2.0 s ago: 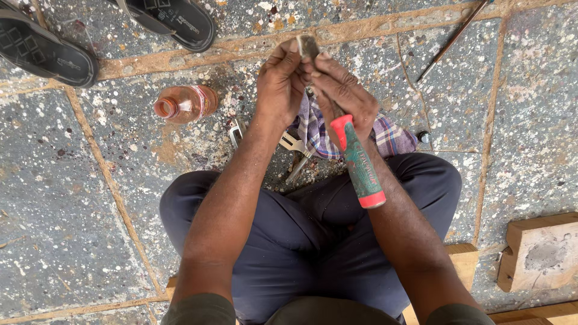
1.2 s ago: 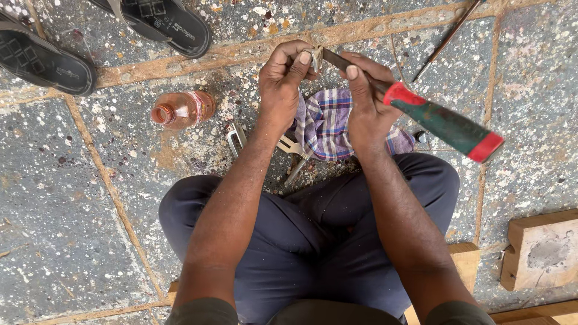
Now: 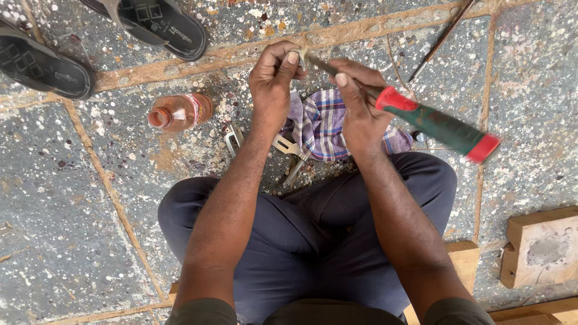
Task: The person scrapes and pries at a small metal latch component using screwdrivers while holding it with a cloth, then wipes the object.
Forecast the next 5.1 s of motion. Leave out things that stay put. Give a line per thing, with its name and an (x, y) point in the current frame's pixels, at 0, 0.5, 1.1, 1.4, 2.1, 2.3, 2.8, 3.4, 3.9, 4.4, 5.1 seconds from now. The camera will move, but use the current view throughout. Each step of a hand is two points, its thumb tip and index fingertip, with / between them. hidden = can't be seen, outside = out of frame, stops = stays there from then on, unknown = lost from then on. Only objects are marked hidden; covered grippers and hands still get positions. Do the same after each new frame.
small metal latch bracket: (302, 57) (298, 51) (300, 50) (308, 56) (301, 52) (290, 53) (294, 60) (301, 62) (294, 57) (294, 50) (317, 62)
chisel with green and red handle: (390, 100) (403, 94) (375, 107) (377, 110) (377, 106) (387, 71) (395, 74) (374, 81) (404, 76) (372, 42) (324, 72)
left hand: (295, 55)/(300, 49) (293, 58)/(295, 51) (293, 55)/(293, 51) (305, 59)/(305, 55) (295, 56)/(295, 54) (287, 59)/(285, 53) (283, 58)/(282, 63) (292, 68)/(286, 51) (285, 64)/(280, 46) (283, 59)/(279, 43) (306, 65)/(311, 46)
right hand: (344, 77)/(344, 68) (359, 67)/(360, 60) (327, 87)/(324, 82) (334, 81)/(333, 74) (338, 78)/(340, 74) (340, 70)/(341, 69) (354, 65)/(353, 61) (330, 74)/(333, 69) (355, 69)/(355, 65) (348, 68)/(354, 73) (447, 36)/(452, 33)

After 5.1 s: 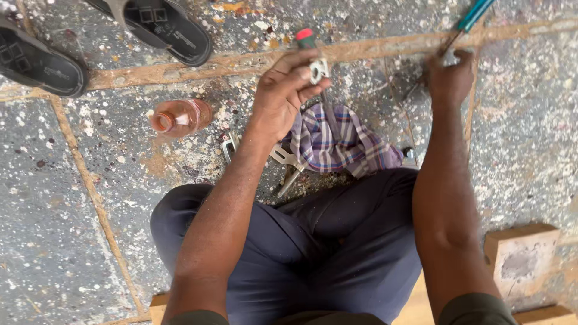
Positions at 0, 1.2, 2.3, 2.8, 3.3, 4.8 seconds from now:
small metal latch bracket: (318, 70) (295, 54) (294, 56) (291, 52) (297, 59) (277, 47)
screwdriver with blue handle: (454, 38) (410, 100) (411, 98) (403, 109) (411, 100) (423, 111)
left hand: (307, 73)/(313, 54) (282, 53)/(287, 43) (285, 60)/(284, 43) (279, 54)/(282, 42) (288, 60)/(289, 45) (261, 43)/(277, 36)
right hand: (436, 55)/(440, 53) (352, 80)/(352, 72) (352, 80)/(350, 74) (346, 87)/(348, 80) (349, 82)/(345, 78) (360, 80)/(360, 76)

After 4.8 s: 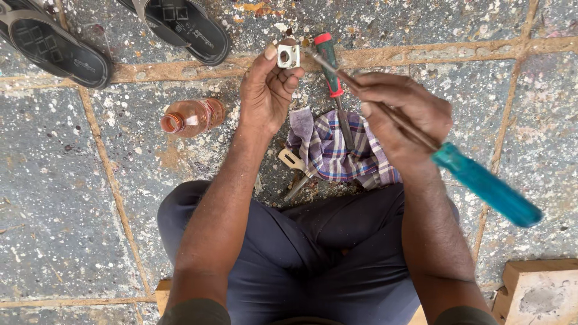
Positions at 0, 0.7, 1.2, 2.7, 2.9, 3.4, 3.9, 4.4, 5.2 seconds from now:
small metal latch bracket: (288, 56) (289, 56) hidden (307, 64) (306, 63) (325, 87) (334, 102) (334, 104) (336, 108)
screwdriver with blue handle: (421, 138) (436, 63) (388, 79) stops
purple plaid cloth: (341, 148) (341, 148) (341, 148) (333, 161) (340, 154) (342, 145) (331, 142) (339, 151) (332, 151)
left hand: (271, 52)/(290, 45) (277, 54)/(282, 50) (274, 48)/(283, 52) (294, 65)/(299, 53) (297, 64)/(299, 48) (317, 88)/(322, 71) (333, 118)/(337, 92) (346, 125)/(351, 110) (342, 117)/(343, 96)
right hand: (363, 98)/(363, 94) (428, 70)/(419, 68) (304, 137)/(313, 122) (328, 144)/(332, 145) (354, 132)/(347, 137) (367, 123)/(364, 118) (342, 127)/(334, 116) (358, 115)/(344, 109) (342, 121)/(333, 110)

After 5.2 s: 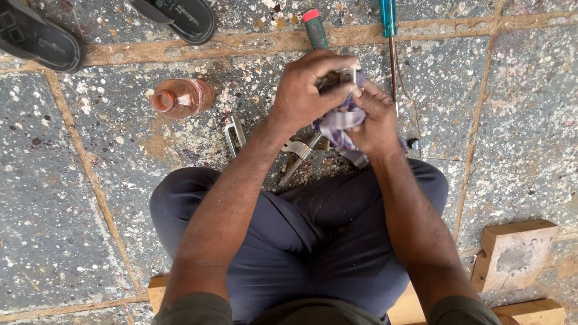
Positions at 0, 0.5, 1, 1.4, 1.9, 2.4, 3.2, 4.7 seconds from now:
small metal latch bracket: (349, 75) (348, 70) (325, 61) (313, 54) (324, 61) (333, 70) (308, 55) (297, 45)
purple plaid cloth: (344, 120) (346, 117) (323, 109) (317, 99) (324, 121) (332, 123) (323, 106) (314, 116)
left hand: (354, 85)/(357, 62) (354, 83)/(357, 57) (320, 61)/(317, 52) (310, 55)/(307, 49) (316, 64)/(317, 50) (331, 81)/(331, 61) (300, 58)/(298, 47) (288, 47)/(287, 38)
right hand: (353, 90)/(343, 79) (359, 87)/(350, 78) (337, 88)/(330, 71) (326, 93)/(325, 74) (332, 80)/(340, 50) (343, 73)/(346, 72) (346, 69)/(352, 72) (327, 91)/(316, 78)

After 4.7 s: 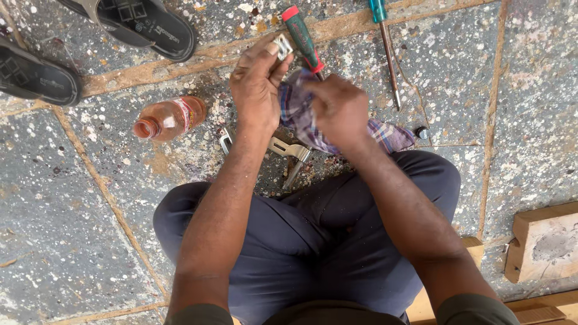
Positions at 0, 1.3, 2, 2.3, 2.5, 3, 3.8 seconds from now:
small metal latch bracket: (282, 47) (311, 69) (316, 67) (318, 68) (309, 61) (307, 63) (289, 49)
purple plaid cloth: (312, 116) (315, 125) (330, 121) (334, 125) (331, 119) (340, 112) (313, 127)
left hand: (273, 51)/(272, 42) (312, 78)/(307, 65) (315, 81)/(316, 61) (320, 85)/(316, 64) (308, 78)/(308, 57) (296, 70)/(307, 47) (276, 55)/(283, 34)
right hand: (319, 89)/(306, 78) (324, 74)/(320, 60) (327, 75)/(326, 61) (328, 79)/(323, 59) (333, 92)/(323, 80) (354, 75)/(350, 66) (329, 68)/(331, 61)

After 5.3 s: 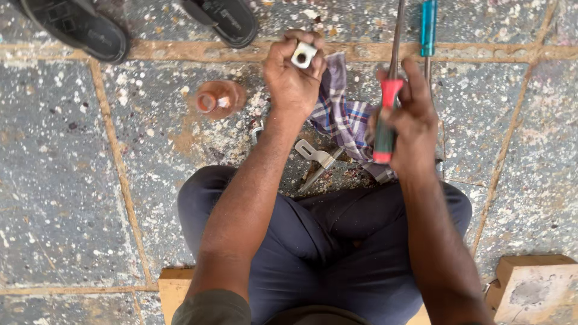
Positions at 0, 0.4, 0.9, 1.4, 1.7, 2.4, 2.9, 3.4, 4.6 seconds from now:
small metal latch bracket: (303, 55) (304, 51) (318, 52) (318, 50) (320, 53) (321, 53) (328, 51) (328, 51) (330, 66)
chisel with green and red handle: (391, 88) (343, 160) (340, 155) (339, 156) (338, 161) (338, 156) (339, 161) (335, 159) (348, 154)
left hand: (292, 38)/(303, 38) (278, 30)/(304, 36) (273, 41)/(324, 49) (268, 40)/(323, 48) (275, 42)/(326, 47) (280, 47)/(329, 48) (301, 53)/(339, 46) (296, 48)/(338, 45) (299, 39)/(337, 60)
right hand: (384, 114)/(401, 64) (335, 176)/(350, 137) (334, 168)/(347, 132) (335, 169)/(346, 132) (332, 168)/(345, 132) (331, 173)/(344, 137) (329, 173)/(345, 136) (325, 168)/(339, 132) (342, 167)/(352, 134)

